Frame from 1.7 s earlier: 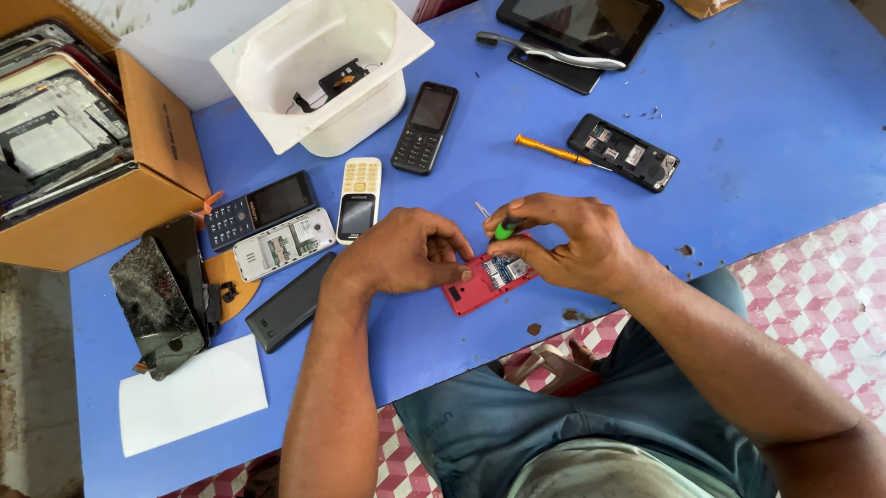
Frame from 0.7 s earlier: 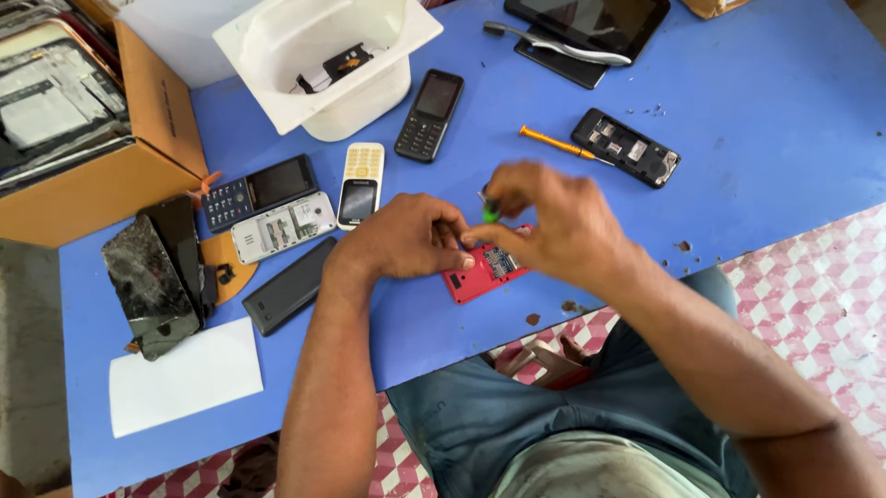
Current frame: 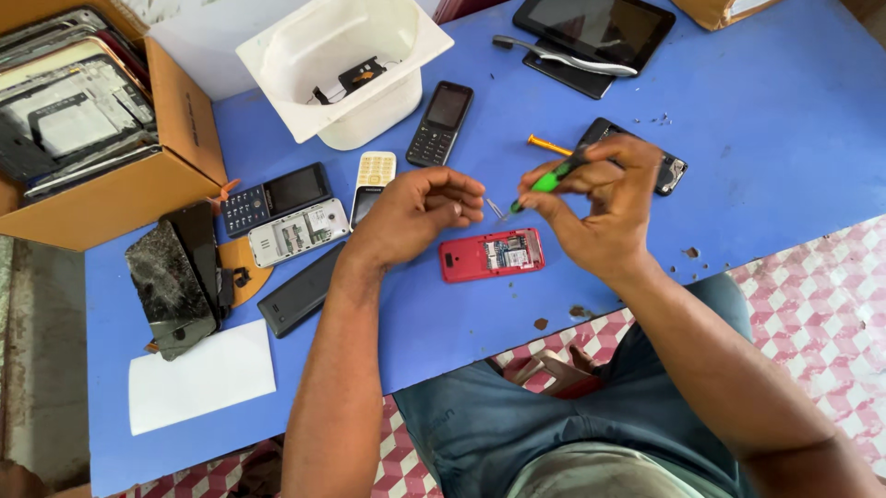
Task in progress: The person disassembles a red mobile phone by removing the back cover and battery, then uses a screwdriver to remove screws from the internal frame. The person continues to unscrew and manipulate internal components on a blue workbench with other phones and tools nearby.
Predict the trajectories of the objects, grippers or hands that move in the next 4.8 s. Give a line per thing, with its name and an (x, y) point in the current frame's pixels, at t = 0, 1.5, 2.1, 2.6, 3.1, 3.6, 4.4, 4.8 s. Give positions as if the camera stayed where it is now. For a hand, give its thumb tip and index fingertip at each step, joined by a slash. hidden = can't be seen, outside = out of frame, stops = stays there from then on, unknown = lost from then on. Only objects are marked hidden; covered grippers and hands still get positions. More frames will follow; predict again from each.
green and black screwdriver: (545, 183) (559, 185) (567, 182) (566, 184) (566, 186) (564, 190) (544, 246) (533, 256)
left hand: (458, 212)/(482, 195) (481, 194)/(502, 173) (480, 200)/(492, 180) (491, 210)/(494, 204) (492, 206)/(494, 204) (490, 211)/(494, 201) (469, 290)/(466, 243) (470, 290)/(467, 244)
right hand: (528, 193)/(583, 157) (540, 194)/(615, 177) (550, 189)/(627, 170) (550, 192)/(626, 172) (548, 194)/(626, 174) (544, 202)/(620, 178) (536, 268)/(573, 223) (524, 278)/(554, 242)

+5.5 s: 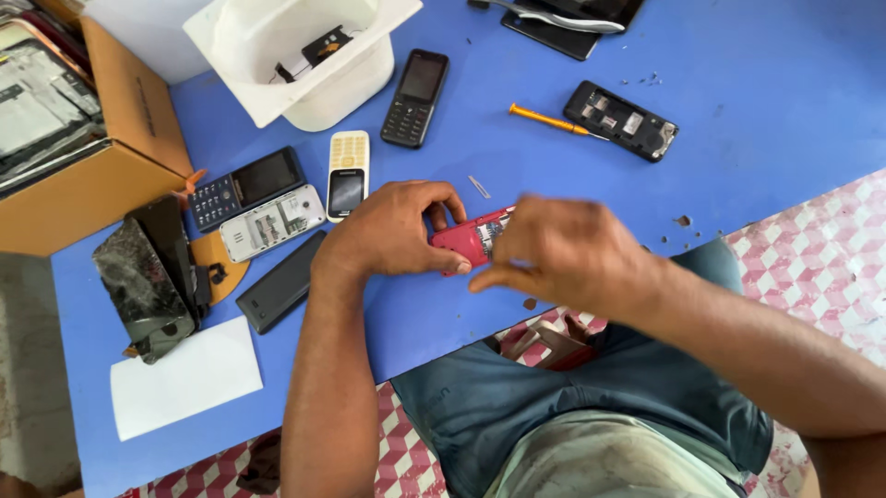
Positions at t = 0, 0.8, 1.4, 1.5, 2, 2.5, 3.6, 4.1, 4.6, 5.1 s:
red mobile phone: (478, 239) (489, 224) (502, 266) (509, 267) (523, 232) stops
green and black screwdriver: (511, 237) (508, 231) (612, 160) (645, 151) (694, 38) (571, 69) (542, 92) (549, 105) stops
left hand: (461, 276)/(456, 224) (469, 275)/(472, 205) (478, 308)/(474, 243) (482, 311)/(473, 239) (511, 280)/(485, 222) (477, 184)/(470, 140) (467, 159)/(464, 149) (467, 165)/(463, 147) (474, 167)/(469, 150) (476, 170)/(469, 153)
right hand: (482, 286)/(493, 249) (492, 259)/(515, 209) (604, 166)/(678, 132) (630, 152)/(709, 128) (681, 47)/(753, 14) (564, 81)/(638, 20) (526, 106)/(591, 62) (532, 116)/(606, 74) (530, 123)/(607, 84) (532, 121)/(609, 85)

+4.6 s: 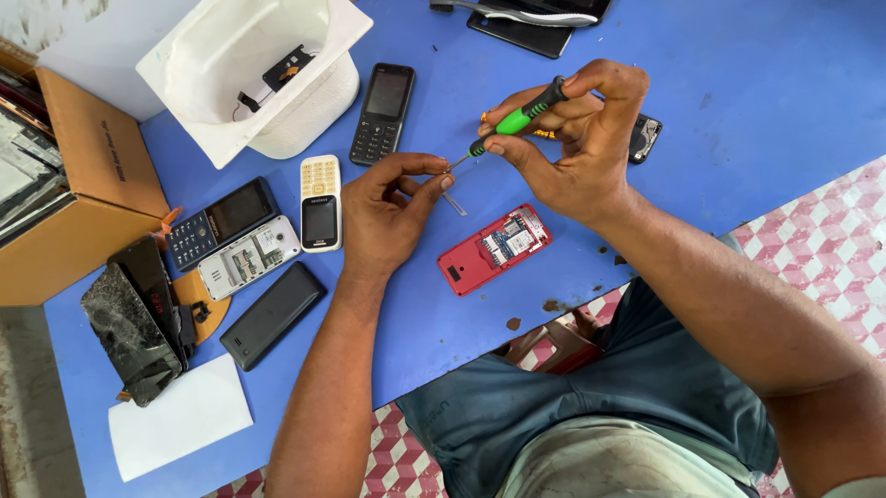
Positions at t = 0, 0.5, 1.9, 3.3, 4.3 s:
green and black screwdriver: (511, 123) (513, 122) (491, 156) (493, 152) (546, 239)
left hand: (448, 180)/(441, 164) (450, 183)/(442, 166) (447, 184)/(440, 170) (450, 186)/(443, 174) (458, 281)/(451, 239)
right hand: (496, 134)/(566, 91) (498, 132)/(569, 92) (481, 175)/(527, 134) (485, 164)/(533, 126) (539, 260)/(571, 207)

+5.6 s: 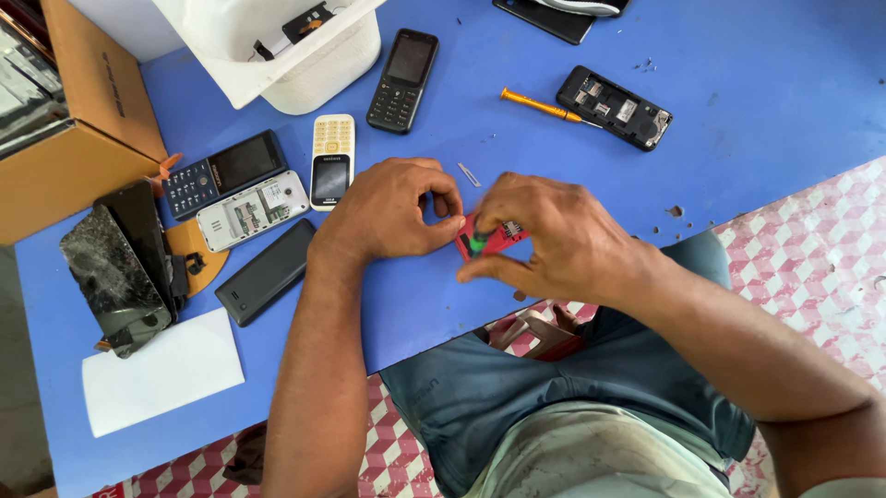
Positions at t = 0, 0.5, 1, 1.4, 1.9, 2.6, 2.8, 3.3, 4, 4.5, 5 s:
red mobile phone: (496, 232) (485, 234) (500, 215) (514, 207) stops
green and black screwdriver: (478, 242) (469, 251) (500, 163) (525, 93) (520, 58) (537, 21) (533, 3) stops
left hand: (455, 224)/(445, 215) (453, 223)/(447, 209) (453, 230)/(452, 216) (458, 229)/(455, 209) (475, 180)/(465, 152) (476, 124)/(462, 89) (463, 112)/(452, 87) (445, 95)/(444, 86) (440, 88)/(446, 93) (426, 90)/(442, 96) (435, 101)/(451, 97)
right hand: (469, 276)/(492, 228) (460, 290)/(465, 258) (464, 292)/(468, 282) (508, 120)/(562, 62) (509, 80)/(558, 19) (524, 29)/outside (514, 11)/outside (506, 16)/outside (502, 21)/outside (503, 23)/outside (504, 23)/outside

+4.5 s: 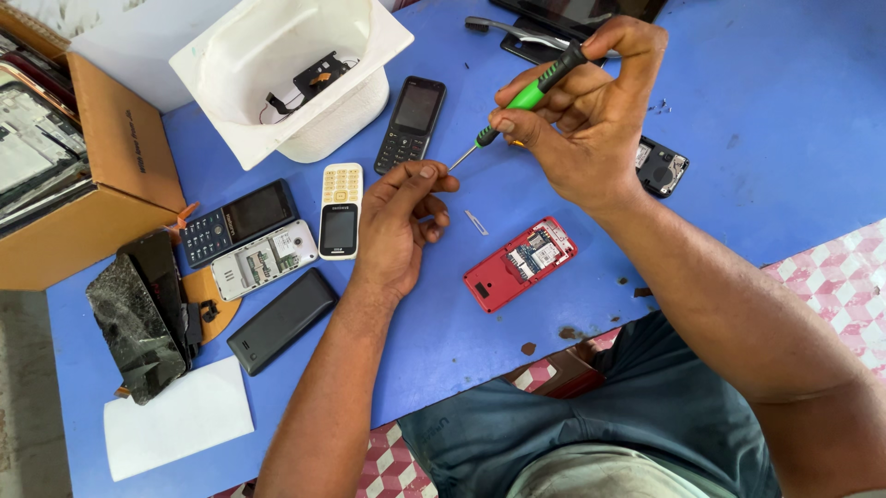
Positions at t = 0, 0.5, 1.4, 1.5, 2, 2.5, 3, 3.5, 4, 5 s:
red mobile phone: (521, 264) (521, 264) (521, 264) (521, 264) (521, 264) (511, 268) (506, 275) (494, 281) (486, 302) (486, 302)
green and black screwdriver: (523, 100) (524, 101) (514, 132) (515, 128) (521, 234) (477, 253) (471, 261) (459, 268) (461, 263) (457, 272)
left hand: (428, 170)/(444, 174) (437, 179)/(454, 173) (448, 178)/(455, 167) (449, 179)/(456, 166) (454, 270)/(468, 252) (448, 264)/(472, 251) (451, 266)/(469, 252) (460, 262)/(454, 252) (399, 186)/(422, 149) (401, 193)/(406, 146)
right hand: (501, 113)/(587, 68) (502, 113)/(585, 70) (500, 146)/(580, 97) (500, 144)/(582, 92) (511, 251)/(564, 199) (473, 270)/(497, 229) (467, 283)/(489, 239) (463, 286)/(474, 247) (452, 284)/(466, 235) (451, 294)/(472, 255)

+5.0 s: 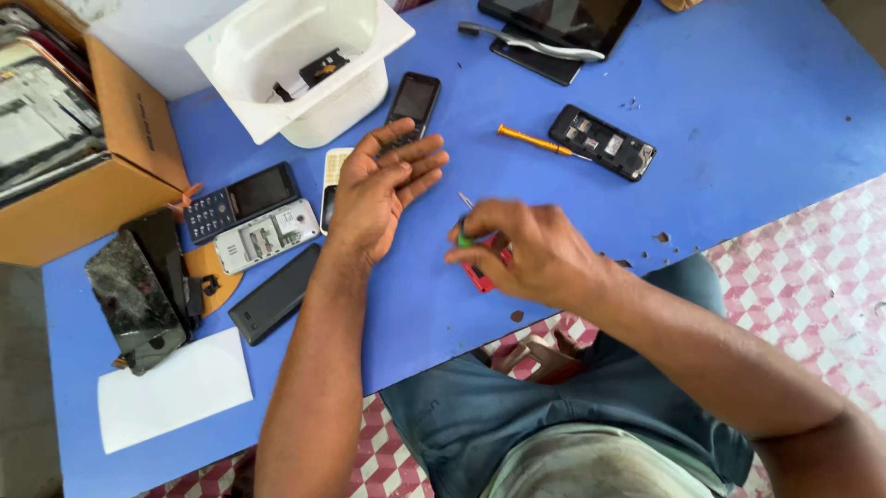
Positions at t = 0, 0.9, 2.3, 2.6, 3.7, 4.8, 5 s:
red mobile phone: (487, 266) (487, 266) (487, 266) (487, 266) (487, 266) (526, 221) (525, 220)
green and black screwdriver: (464, 238) (471, 125) (520, 102) (519, 108) (516, 126) (614, 185) (601, 192)
left hand: (406, 174)/(412, 131) (411, 155)/(427, 120) (443, 152)/(436, 142) (440, 149)/(433, 142) (460, 169)/(436, 138) (503, 273)/(516, 220) (502, 275)/(514, 221)
right hand: (456, 260)/(478, 221) (468, 139)/(514, 102) (508, 112)/(574, 85) (507, 119)/(575, 90) (507, 139)/(577, 110) (604, 205)/(670, 154) (589, 214)/(651, 161)

